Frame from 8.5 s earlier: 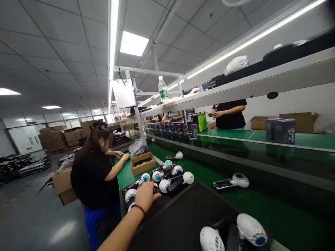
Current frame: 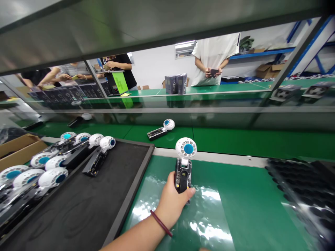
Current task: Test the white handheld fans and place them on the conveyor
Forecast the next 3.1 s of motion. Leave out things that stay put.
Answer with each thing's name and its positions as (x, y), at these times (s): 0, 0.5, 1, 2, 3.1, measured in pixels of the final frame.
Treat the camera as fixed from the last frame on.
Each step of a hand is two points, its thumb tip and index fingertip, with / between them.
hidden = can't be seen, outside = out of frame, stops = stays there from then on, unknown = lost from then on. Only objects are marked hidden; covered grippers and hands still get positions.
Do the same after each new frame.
white handheld fan with black handle: (184, 165) (186, 167) (187, 167) (185, 165) (188, 181)
white charging cable: hidden (207, 179) (198, 178) (193, 182) (213, 186)

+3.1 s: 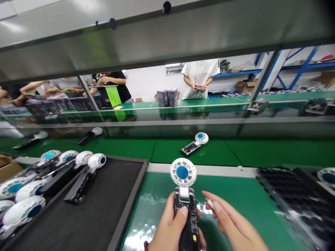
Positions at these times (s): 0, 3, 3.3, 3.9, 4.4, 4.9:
white handheld fan with black handle: (185, 202) (191, 141) stops
white handheld fan with black handle: (195, 144) (200, 209) (202, 206) (214, 217) (214, 216) (215, 215)
white charging cable: (210, 204) hidden hidden (240, 210) (223, 228) (220, 230)
left hand: (186, 203)/(186, 195) (213, 219)/(199, 209) (223, 242)/(200, 206) outside/(206, 215) outside/(207, 218) outside/(209, 220)

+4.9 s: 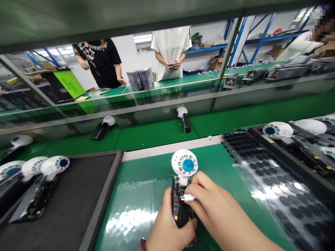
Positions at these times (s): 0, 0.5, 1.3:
white handheld fan with black handle: (182, 187) (180, 186) (175, 192)
left hand: (193, 218)/(182, 191) (193, 215)/(182, 190) (173, 193)/(181, 192)
right hand: (190, 196)/(189, 205) (193, 199)/(186, 201) (194, 189)/(187, 194)

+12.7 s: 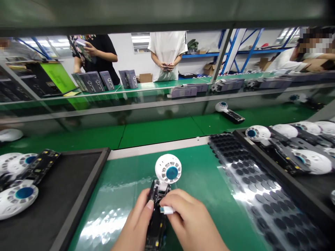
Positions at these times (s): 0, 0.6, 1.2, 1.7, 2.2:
white handheld fan with black handle: (162, 196) (156, 196) (146, 195) (148, 196) (151, 199)
white charging cable: (167, 210) (160, 220) (166, 205) (163, 211) (162, 214)
left hand: (151, 196)/(157, 193) (149, 192)/(153, 189) (150, 194)/(150, 188) (148, 194)/(156, 187) (145, 190)/(154, 186)
right hand: (170, 209)/(159, 213) (165, 220)/(151, 199) (174, 200)/(168, 199) (168, 210)/(170, 218) (168, 216)/(168, 220)

